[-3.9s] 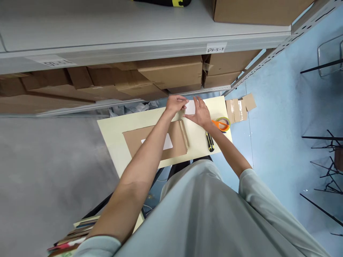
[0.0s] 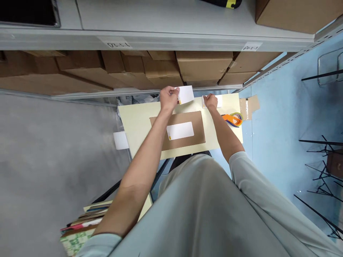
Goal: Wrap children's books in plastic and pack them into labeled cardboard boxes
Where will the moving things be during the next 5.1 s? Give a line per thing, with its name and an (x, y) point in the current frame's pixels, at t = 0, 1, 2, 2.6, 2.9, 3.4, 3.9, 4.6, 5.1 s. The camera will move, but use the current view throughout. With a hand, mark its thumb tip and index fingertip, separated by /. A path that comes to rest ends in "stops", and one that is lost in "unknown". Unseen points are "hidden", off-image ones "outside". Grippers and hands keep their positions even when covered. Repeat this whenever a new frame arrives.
white adhesive label: hidden (175, 155) (162, 160) (168, 152) (171, 153) (171, 160) (175, 170) (179, 169) (180, 166)
right hand: (205, 97)/(206, 100) (178, 172)/(192, 167) (159, 177)/(167, 163) (169, 168)/(173, 160) (170, 168)/(173, 159) (169, 174)/(172, 165) (169, 178)/(171, 171) (174, 174)/(175, 169) (177, 170)/(180, 168)

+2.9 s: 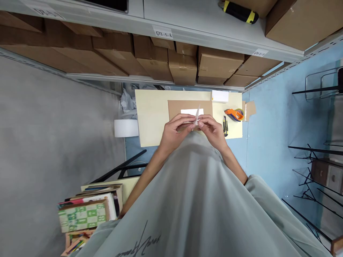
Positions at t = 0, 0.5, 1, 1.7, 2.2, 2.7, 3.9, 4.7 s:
white adhesive label: (197, 116) (197, 121) (198, 131) (200, 133) (200, 131) (199, 119) (97, 156) (187, 124)
white label backing paper: hidden hidden hidden (203, 131) (203, 129) (215, 123) hidden hidden
left hand: (196, 126)/(196, 122) (196, 131)/(195, 125) (197, 135)/(197, 131) (197, 134)/(198, 133) (195, 130)/(193, 132) (189, 119)/(185, 123) (74, 162)/(91, 162) (174, 140)/(179, 140)
right hand: (199, 124)/(195, 125) (197, 129)/(194, 130) (196, 133)/(192, 134) (197, 134)/(194, 135) (199, 132)/(198, 135) (223, 129)/(224, 131) unknown

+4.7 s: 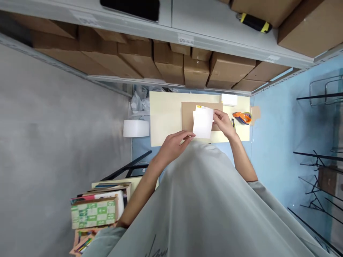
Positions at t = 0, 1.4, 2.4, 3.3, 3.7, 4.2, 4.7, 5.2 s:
left hand: (192, 137)/(195, 138) (200, 128)/(196, 124) (196, 127)/(192, 127) (196, 122)/(193, 123) (194, 115)/(194, 116) (195, 116)/(195, 117) (194, 118)/(189, 113) (199, 129)/(194, 116)
right hand: (209, 112)/(208, 116) (217, 128)/(216, 131) (224, 130)/(221, 127) (215, 124)/(216, 126) (214, 119)/(215, 121) (214, 119)/(214, 122) (214, 120)/(214, 122) (209, 127)/(210, 117)

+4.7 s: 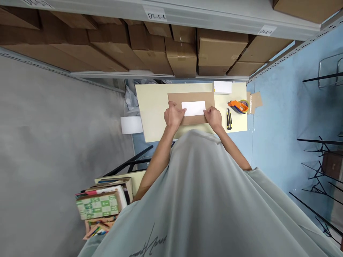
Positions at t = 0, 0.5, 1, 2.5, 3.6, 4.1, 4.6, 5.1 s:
brown cardboard box: (192, 109) (192, 109) (192, 109) (192, 108) (191, 116) (190, 112) (184, 114) (179, 111)
white adhesive label: (194, 109) (193, 108) (193, 108) (194, 107) hidden (191, 111) (186, 114) (178, 113)
left hand: (183, 110)/(178, 105) (190, 122)/(183, 108) (188, 116)/(184, 103) (182, 126)/(170, 114) (175, 120)/(172, 114) (180, 128)/(174, 120) (170, 122)/(164, 121) (164, 107)/(160, 109)
right hand: (205, 111)/(206, 113) (200, 119)/(202, 108) (199, 114)/(201, 102) (205, 124)/(213, 111) (212, 114)/(209, 113) (204, 125)/(206, 120) (207, 113)/(211, 104) (199, 127)/(203, 127)

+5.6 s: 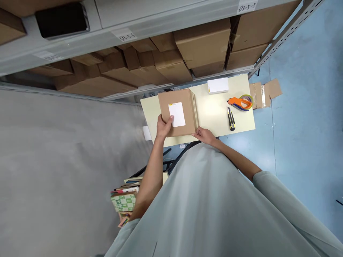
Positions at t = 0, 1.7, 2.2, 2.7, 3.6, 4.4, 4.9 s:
brown cardboard box: (178, 113) (178, 116) (179, 111) (182, 111) (185, 116) (180, 115) (187, 114)
left hand: (173, 116)/(165, 113) (161, 117)/(161, 113) (164, 125)/(163, 120) (158, 110)/(161, 110) (167, 122)/(165, 118) (162, 126)/(162, 122) (162, 125)/(165, 121)
right hand: (191, 133)/(197, 135) (191, 104)/(195, 104) (200, 114)/(206, 114) unknown

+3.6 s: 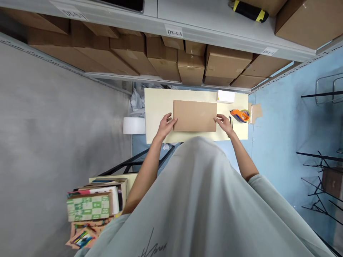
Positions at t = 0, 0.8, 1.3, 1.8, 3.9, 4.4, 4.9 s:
brown cardboard box: (195, 116) (193, 115) (200, 115) (193, 113) (192, 119) (191, 113) (200, 123)
left hand: (176, 118)/(173, 114) (172, 121)/(171, 118) (177, 119)/(178, 117) (176, 117)/(174, 110) (176, 120)/(173, 113) (177, 130)/(173, 119) (180, 117)/(178, 108)
right hand: (213, 118)/(216, 116) (213, 121)/(216, 120) (222, 117)/(220, 116) unknown

